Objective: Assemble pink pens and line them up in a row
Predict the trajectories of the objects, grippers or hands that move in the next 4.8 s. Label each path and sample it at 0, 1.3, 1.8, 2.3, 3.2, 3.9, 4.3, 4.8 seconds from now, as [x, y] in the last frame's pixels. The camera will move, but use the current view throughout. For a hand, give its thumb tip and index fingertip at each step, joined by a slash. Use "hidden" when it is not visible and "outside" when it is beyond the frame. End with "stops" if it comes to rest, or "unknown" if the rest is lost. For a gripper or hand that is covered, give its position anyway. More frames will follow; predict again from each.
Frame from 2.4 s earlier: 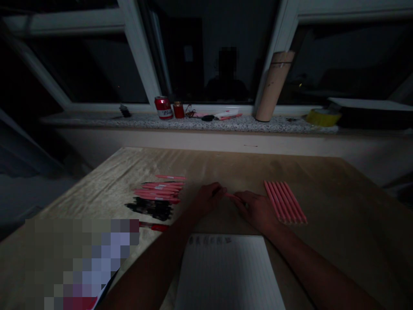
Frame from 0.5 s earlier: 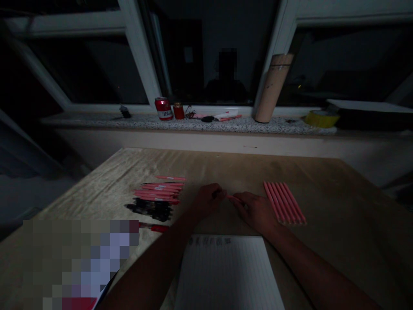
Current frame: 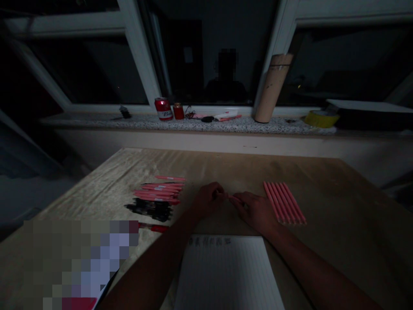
pink pen front barrel: [226, 194] [225, 193] [225, 193] [230, 189] [235, 185] [235, 179] [233, 175] [220, 164]
left hand: [226, 195]/[222, 197] [226, 191]/[218, 200] [225, 190]/[219, 199] [235, 187]/[229, 190] [238, 191]/[235, 191] [238, 187]/[235, 185] [237, 183]/[233, 179] [226, 172]/[222, 172]

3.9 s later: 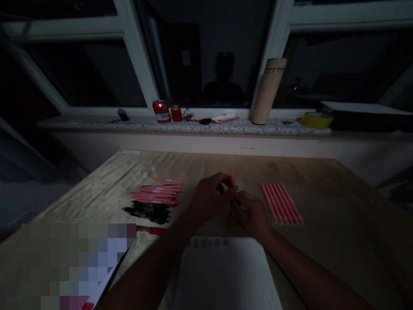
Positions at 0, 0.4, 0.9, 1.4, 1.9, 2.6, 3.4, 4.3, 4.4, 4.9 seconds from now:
pink pen front barrel: [232, 181] [231, 176] [217, 166] [217, 189] [215, 195] [215, 194] hidden hidden hidden [215, 195]
left hand: [236, 189]/[233, 186] [234, 184]/[231, 181] [223, 174]/[220, 173] [219, 189]/[215, 191] [215, 195]/[210, 197] [213, 194]/[210, 195] [227, 199]/[236, 196] [233, 189]/[235, 193] [232, 186]/[234, 190] [210, 192]/[205, 196]

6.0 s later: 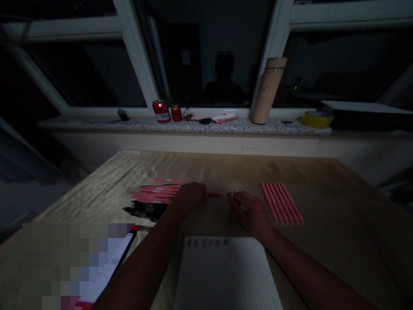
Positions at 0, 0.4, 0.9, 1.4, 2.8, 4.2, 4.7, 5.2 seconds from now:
pink pen rear barrel: [236, 203] [235, 203] [236, 203] [236, 202] [236, 204] [223, 202] stops
thin white pen refill: [232, 192] [232, 192] [232, 190] [223, 180] [218, 199] stops
left hand: [207, 195]/[202, 195] [219, 194]/[210, 195] [232, 194]/[232, 194] [222, 176]/[220, 176] [210, 199]/[209, 197] [208, 206]/[212, 202] [211, 206]/[215, 202] [213, 205]/[221, 198]

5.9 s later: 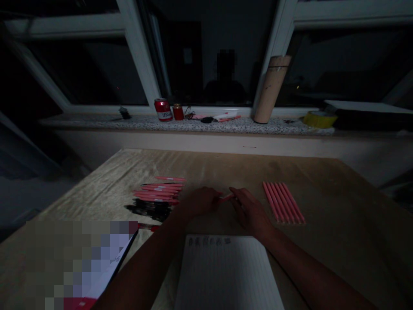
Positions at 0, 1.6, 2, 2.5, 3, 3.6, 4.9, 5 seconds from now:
pink pen rear barrel: [226, 196] hidden [237, 192] [236, 195] [230, 192] [229, 197] [240, 193] [240, 193]
left hand: [219, 204]/[222, 203] [211, 197]/[214, 197] [232, 200]/[234, 195] [240, 204]/[242, 198] [219, 198]/[221, 195] [221, 202]/[222, 201] [214, 201]/[215, 198] [214, 201]/[215, 198]

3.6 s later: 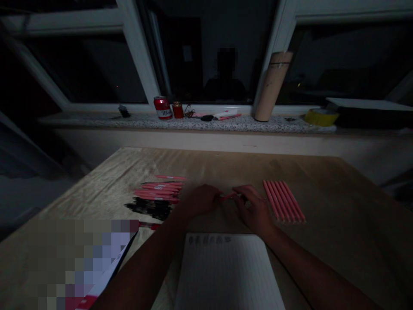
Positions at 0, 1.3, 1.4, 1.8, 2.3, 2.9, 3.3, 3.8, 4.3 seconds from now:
pink pen rear barrel: [229, 195] [240, 191] [240, 191] [239, 193] [220, 204] [219, 209] stops
left hand: [221, 200]/[222, 200] [214, 199]/[215, 197] [214, 200]/[215, 197] [210, 197]/[208, 194] [211, 202]/[209, 197] [217, 210]/[210, 210] [207, 189]/[209, 190] [196, 197]/[205, 191] [197, 196]/[204, 190]
right hand: [237, 198]/[232, 192] [249, 192]/[245, 186] [249, 192]/[246, 186] [241, 195]/[240, 192] [232, 209]/[229, 206] [233, 214]/[230, 213] [239, 194]/[238, 194] [246, 188]/[245, 185] [236, 197]/[234, 197]

